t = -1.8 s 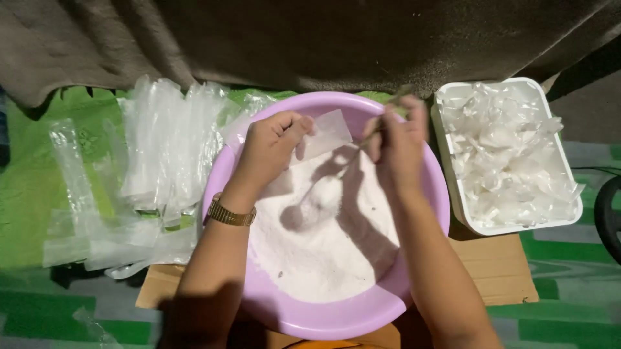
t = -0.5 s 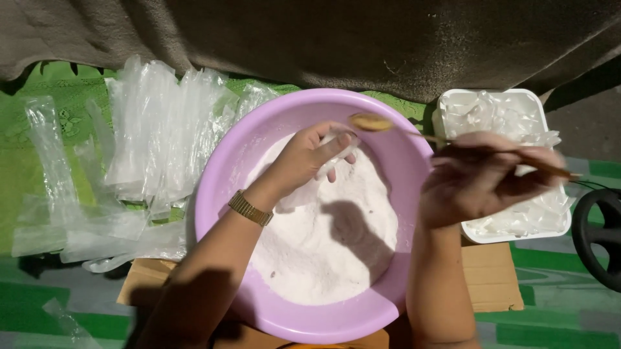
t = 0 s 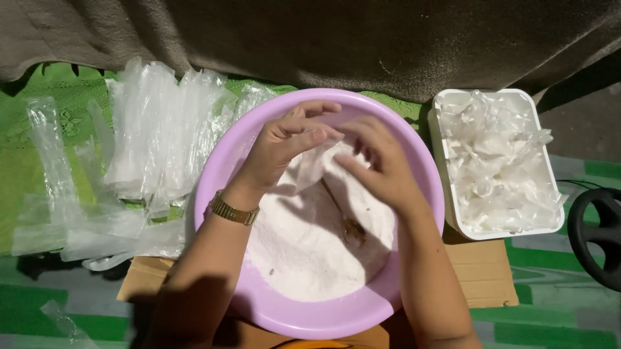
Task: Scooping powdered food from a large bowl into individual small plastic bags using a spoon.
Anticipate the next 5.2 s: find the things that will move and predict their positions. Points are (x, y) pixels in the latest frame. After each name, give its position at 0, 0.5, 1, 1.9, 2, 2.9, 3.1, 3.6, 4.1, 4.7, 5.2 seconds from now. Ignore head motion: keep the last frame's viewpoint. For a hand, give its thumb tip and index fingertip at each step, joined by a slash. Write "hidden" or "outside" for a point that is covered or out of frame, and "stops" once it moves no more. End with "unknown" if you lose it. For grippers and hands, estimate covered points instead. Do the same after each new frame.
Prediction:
small clear plastic bag: (316, 157) (309, 155) (310, 154) (320, 139) (327, 139) (327, 137) (341, 136) (337, 125) (338, 137) (427, 184) (524, 234)
left hand: (329, 134)/(339, 132) (309, 122)/(326, 126) (302, 110)/(322, 118) (321, 126)/(325, 123) (333, 127)/(331, 128) (337, 126)/(342, 131) (342, 133)/(346, 135) (343, 130)/(346, 128) (341, 148)/(337, 143) (334, 136)/(336, 133) (323, 123)/(325, 118)
right hand: (331, 158)/(336, 124) (327, 166)/(335, 127) (320, 166)/(332, 127) (330, 156)/(319, 166) (315, 169)/(313, 190) (332, 134)/(342, 139) (344, 136)/(352, 140) (345, 134)/(350, 129) (351, 134)/(353, 135) (573, 137)/(589, 132) (350, 150)/(353, 145)

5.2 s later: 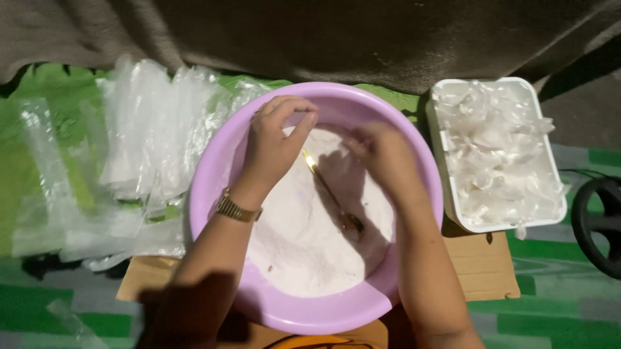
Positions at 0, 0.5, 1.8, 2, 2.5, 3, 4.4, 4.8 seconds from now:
long gold spoon: (332, 197) (329, 199) (340, 152) (318, 165) (378, 145) (435, 119) (421, 123) (418, 124)
small clear plastic bag: (47, 155) (47, 155) (42, 121) (64, 98) (303, 169) (303, 163) (310, 172) (312, 174)
left hand: (314, 117)/(316, 112) (228, 104)/(228, 95) (42, 125)/(47, 129) (39, 46)/(21, 38) (323, 122)/(320, 140) (315, 146)/(328, 147) (332, 152)/(339, 157) (335, 154)/(340, 150)
right hand: (344, 144)/(347, 139) (328, 169)/(327, 177) (359, 115)/(351, 115) (321, 128)/(322, 136) (426, 92)/(421, 95) (516, 96)/(500, 100) (503, 104)/(488, 104) (492, 96)/(476, 99)

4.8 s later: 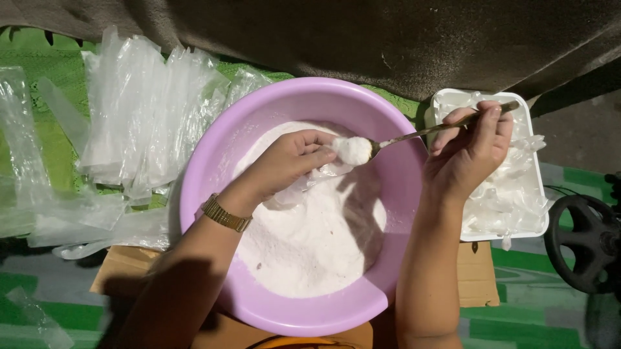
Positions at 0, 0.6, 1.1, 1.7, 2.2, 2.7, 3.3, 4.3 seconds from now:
long gold spoon: (427, 131) (391, 158) (395, 153) (342, 192) stops
small clear plastic bag: (310, 173) (305, 182) (306, 179) (307, 157) (329, 170) (314, 150) (309, 130) (309, 126)
left hand: (334, 154)/(339, 150) (335, 150)/(343, 157) (336, 149)/(343, 152) (318, 136)/(331, 130) (329, 178)/(321, 196) (314, 139)/(314, 141) (318, 123)/(317, 126) (324, 147)/(315, 89)
right hand: (496, 109)/(480, 110) (463, 179)/(450, 164) (424, 109)/(415, 101) (310, 157)/(316, 144) (341, 142)/(340, 119) (307, 147)/(299, 157) (305, 133)/(323, 133) (329, 131)/(330, 129)

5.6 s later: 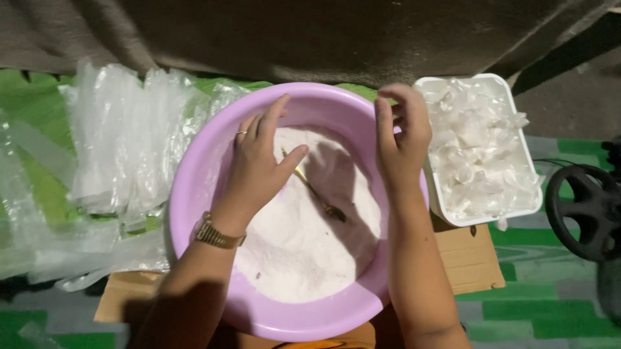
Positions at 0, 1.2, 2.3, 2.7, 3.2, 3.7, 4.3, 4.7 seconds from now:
long gold spoon: (312, 188) (303, 166) (301, 161) (314, 151) (409, 119) (409, 117) (392, 117) (419, 123)
small clear plastic bag: (14, 179) (8, 172) (255, 106) (287, 144) (281, 145) (293, 151) (295, 156) (292, 158)
small clear plastic bag: hidden hidden (229, 193) (268, 206) (251, 212) (256, 218) (259, 230) (252, 229)
left hand: (304, 152)/(286, 97) (6, 179)/(19, 177) (274, 103)/(269, 97) (294, 114)/(300, 114) (291, 128)/(291, 134) (300, 132)/(314, 141) (324, 161)/(319, 153) (323, 157)/(330, 147)
right hand: (382, 99)/(385, 89) (308, 157)/(307, 157) (320, 123)/(317, 137) (337, 108)/(329, 115) (474, 90)/(452, 96) (474, 91)/(453, 95) (460, 106)/(438, 106) (493, 94)/(471, 95)

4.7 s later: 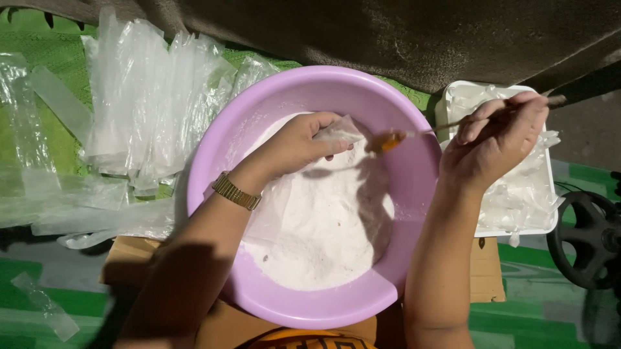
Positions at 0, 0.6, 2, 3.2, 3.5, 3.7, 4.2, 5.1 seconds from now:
long gold spoon: (456, 123) (338, 185) stops
small clear plastic bag: (325, 141) (340, 133) (351, 132) (331, 136) (314, 132) (322, 162) (319, 143) (345, 115)
small clear plastic bag: (269, 208) (278, 211) (61, 112) stops
left hand: (350, 145)/(358, 136) (354, 151)/(368, 126) (338, 164)/(351, 159) (322, 144)/(332, 137) (339, 109)/(335, 100) (342, 150)/(344, 140) (336, 136)/(334, 131) (342, 121)/(341, 118)
right hand: (540, 103)/(515, 101) (351, 127)/(359, 117) (376, 132)/(375, 129) (357, 127)/(359, 144) (306, 155)/(303, 174) (319, 142)/(318, 147) (336, 122)/(338, 116) (355, 123)/(358, 121)

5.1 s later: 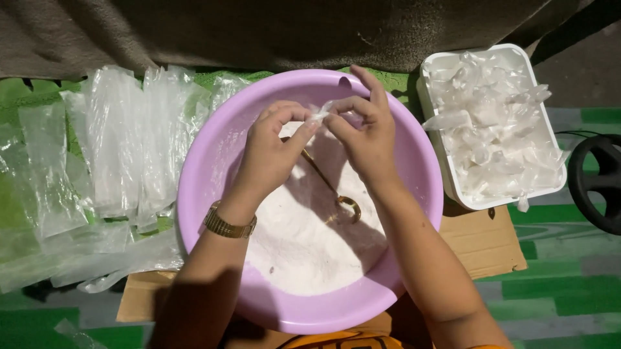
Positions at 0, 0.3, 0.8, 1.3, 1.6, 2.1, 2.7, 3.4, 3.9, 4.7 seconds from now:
long gold spoon: (328, 183) (328, 183) (328, 183) (328, 183) (328, 183) (328, 183) (319, 183) (345, 133) (308, 162) (420, 104)
small clear plastic bag: (316, 116) (308, 110) (315, 119) (336, 120) (444, 89) hidden hidden hidden hidden hidden
small clear plastic bag: (51, 170) (51, 170) (51, 170) (51, 170) (51, 170) (51, 170) (51, 170) (49, 159) (183, 76) (304, 204)
left hand: (314, 123)/(314, 120) (314, 115)/(318, 117) (311, 121)/(317, 125) (324, 141)/(327, 133) (315, 130)/(313, 104) (290, 112)/(291, 92) outside (53, 151)/(51, 153) (171, 40)/(173, 14) (318, 221)/(326, 194)
right hand: (328, 122)/(331, 120) (315, 120)/(319, 114) (317, 125)/(317, 123) (352, 108)/(348, 108) (496, 77)/(493, 77) (407, 79)/(401, 73) (323, 154)/(322, 157) (344, 96)/(347, 104) (304, 127)/(312, 129) (450, 57)/(455, 66)

